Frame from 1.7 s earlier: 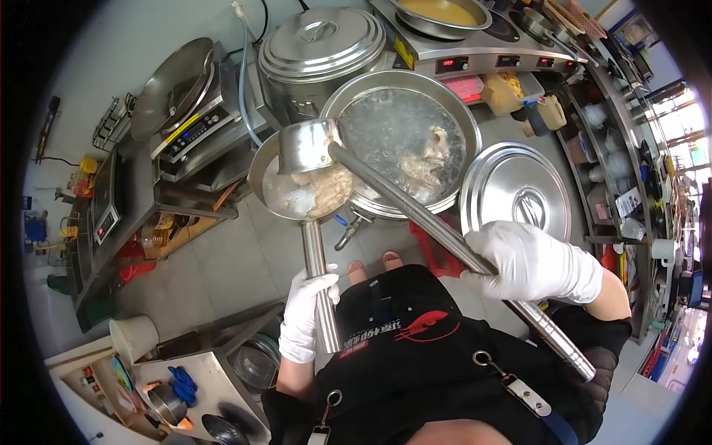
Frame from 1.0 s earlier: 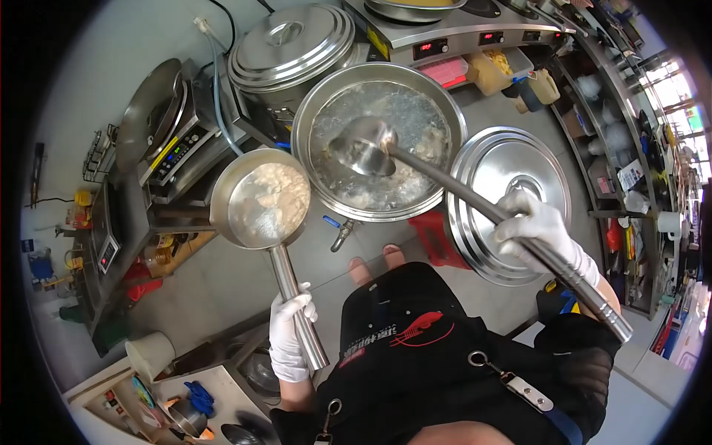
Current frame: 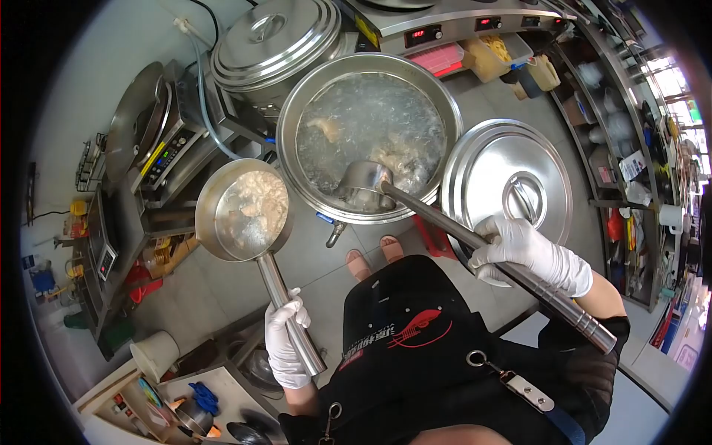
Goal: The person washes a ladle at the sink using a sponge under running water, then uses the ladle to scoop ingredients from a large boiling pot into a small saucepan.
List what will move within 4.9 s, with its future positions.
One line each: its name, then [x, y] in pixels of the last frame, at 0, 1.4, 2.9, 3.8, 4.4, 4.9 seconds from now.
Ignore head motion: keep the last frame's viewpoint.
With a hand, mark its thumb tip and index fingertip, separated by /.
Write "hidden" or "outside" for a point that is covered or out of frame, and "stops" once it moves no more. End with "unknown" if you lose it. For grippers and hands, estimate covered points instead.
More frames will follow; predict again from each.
long-handled steel ladle: [449, 226] [519, 179] [472, 174] [330, 259] [352, 267] [452, 168]
small steel saucepan: [253, 230] [264, 229] [255, 237] [256, 245] [262, 245] [254, 246]
left hand: [293, 304]/[296, 291] [304, 312]/[306, 298] [302, 311]/[303, 298] [305, 318]/[306, 304] [307, 315]/[308, 301] [301, 325]/[302, 309]
right hand: [481, 275]/[475, 263] [573, 270]/[584, 239] [494, 213]/[493, 194] [445, 370]/[456, 339] [445, 349]/[449, 306] [466, 211]/[470, 197]

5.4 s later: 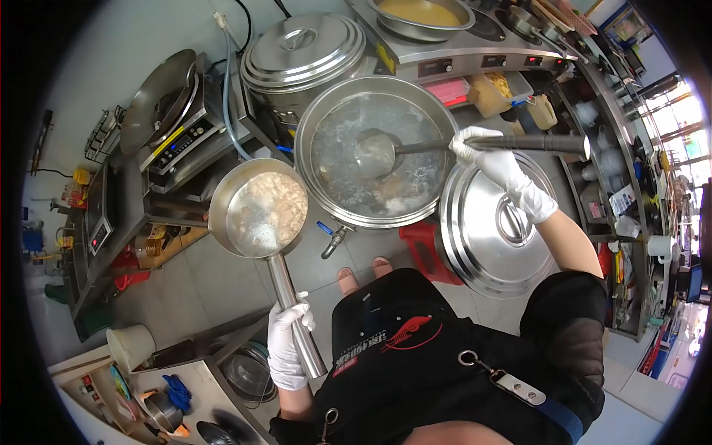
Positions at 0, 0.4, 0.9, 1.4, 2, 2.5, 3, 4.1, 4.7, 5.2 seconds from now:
long-handled steel ladle: [451, 144] [446, 173] [458, 152] [453, 156] [487, 166] [488, 168] [480, 172] [417, 115] [363, 198] [494, 148]
small steel saucepan: [265, 228] [264, 225] [265, 216] [269, 205] [266, 205] [264, 210] [261, 215] [261, 223] [284, 209] [267, 204]
left hand: [301, 307]/[304, 294] [300, 302]/[302, 291] [300, 297]/[302, 285] [302, 284]/[304, 273] [302, 279]/[304, 269] [300, 285]/[303, 274] [299, 287]/[302, 277] [299, 298]/[302, 287] [319, 285]/[321, 275] [302, 282]/[303, 272]
right hand: [451, 152]/[453, 153] [463, 211]/[466, 204] [493, 215]/[502, 201] [496, 218]/[501, 203] [527, 216]/[527, 193] [517, 207]/[513, 189] [504, 205]/[502, 191] [492, 155]/[493, 134] [453, 279]/[458, 254] [544, 195]/[547, 176]

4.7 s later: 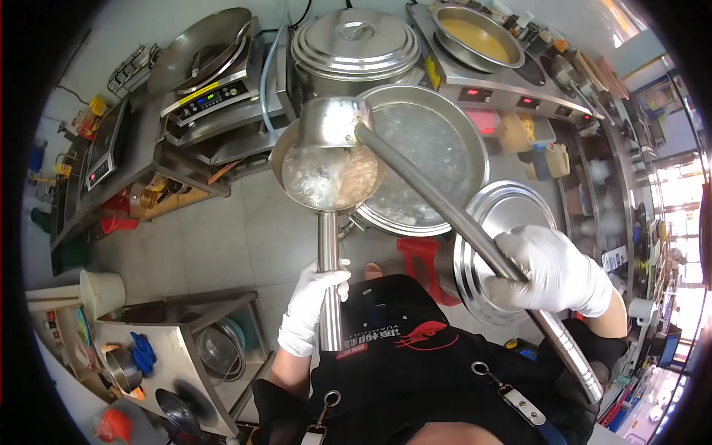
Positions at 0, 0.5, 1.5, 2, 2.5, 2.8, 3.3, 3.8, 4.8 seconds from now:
long-handled steel ladle: [434, 197] [539, 184] [538, 129] [534, 187] [525, 175] [520, 178] [515, 185] [514, 163] [509, 170]
small steel saucepan: [327, 189] [308, 179] [294, 176] stops
left hand: [346, 273]/[346, 264] [327, 267]/[327, 257] [311, 260]/[313, 248] stops
right hand: [500, 286]/[507, 265] [572, 232]/[575, 218] [559, 136]/[558, 129] [545, 202]/[543, 195] [533, 192]/[532, 185] [530, 198]/[529, 188] [525, 204]/[520, 194] [528, 176]/[524, 165] [504, 185]/[499, 174]

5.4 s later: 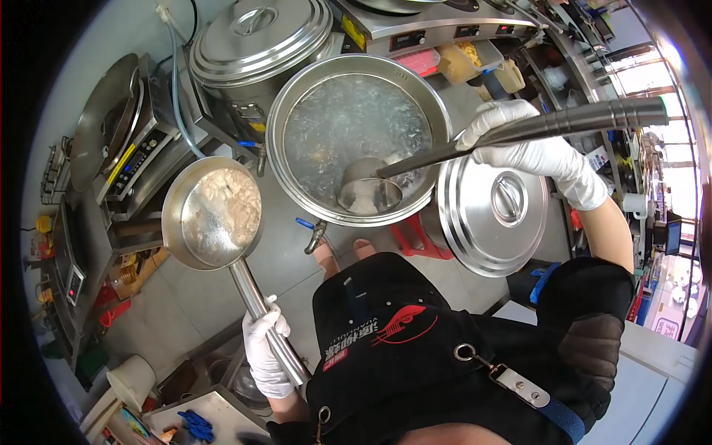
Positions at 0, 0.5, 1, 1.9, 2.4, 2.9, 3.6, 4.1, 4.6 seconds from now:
long-handled steel ladle: [473, 142] [470, 124] [477, 143] [498, 119] [489, 147] [473, 123] [282, 313] [473, 135] [499, 180]
small steel saucepan: [220, 233] [222, 231] [223, 229] [224, 228] [224, 228] [223, 227] [211, 247] [222, 238] [221, 222]
right hand: [481, 158]/[466, 145] [465, 139]/[451, 125] [460, 166]/[444, 150] [516, 134]/[508, 121] [501, 164]/[491, 151] [483, 129]/[470, 118] [387, 384]/[390, 363] [612, 205]/[605, 158] [530, 202]/[524, 191]

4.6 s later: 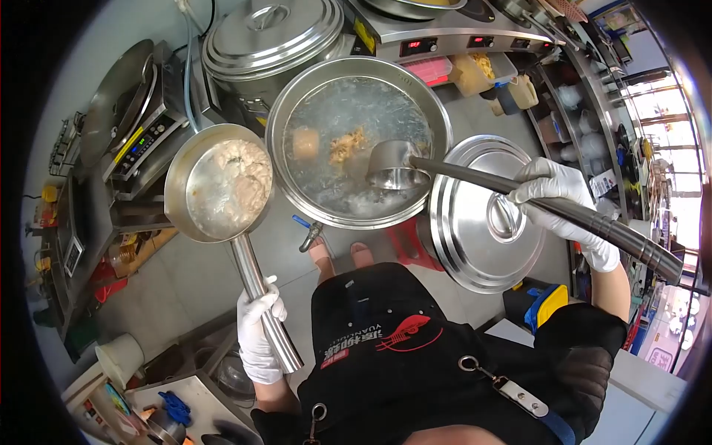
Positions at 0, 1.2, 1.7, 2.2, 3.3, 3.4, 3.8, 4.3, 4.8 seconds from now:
long-handled steel ladle: [495, 185] [483, 141] [486, 153] [494, 165] [540, 123] [484, 205] [552, 170] [387, 176] [394, 193]
small steel saucepan: [226, 205] [231, 204] [230, 203] [232, 204] [253, 202] [265, 206] [239, 195] [159, 193] [158, 189]
left hand: [270, 296]/[271, 279] [273, 295]/[274, 277] [274, 295]/[274, 277] [276, 297]/[276, 280] [302, 299]/[303, 281] [315, 298]/[316, 281] [278, 295]/[281, 277] [175, 283]/[182, 269] [164, 276]/[172, 263]
right hand: [523, 209]/[518, 197] [509, 150]/[505, 137] [495, 171]/[487, 159] [505, 184]/[493, 168] [575, 190]/[586, 146] [533, 271]/[519, 230] [574, 225]/[579, 211] [391, 199]/[399, 198] [374, 169]/[379, 173]

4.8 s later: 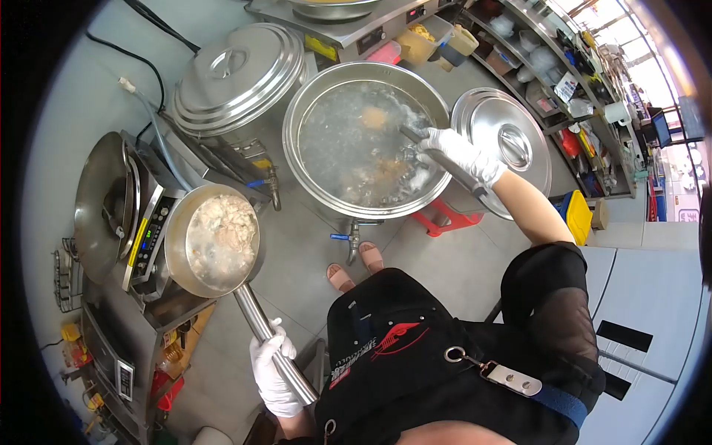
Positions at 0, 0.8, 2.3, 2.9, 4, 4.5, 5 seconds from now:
long-handled steel ladle: [447, 165] [446, 124] [460, 151] [484, 154] [551, 113] [504, 145] [510, 138]
small steel saucepan: [224, 257] [232, 252] [233, 253] [244, 239] [263, 257] [270, 260] [268, 261]
left hand: [277, 338]/[275, 322] [295, 332]/[293, 315] [289, 338]/[289, 320] [297, 331]/[296, 311] [330, 338]/[323, 321] [338, 340]/[332, 320] [340, 340]/[332, 321]
right hand: [423, 152]/[426, 155] [426, 134]/[425, 141] [462, 163]/[464, 170] [499, 196]/[502, 199] [570, 199]/[562, 174] [532, 207]/[538, 206] [539, 177]/[537, 172]

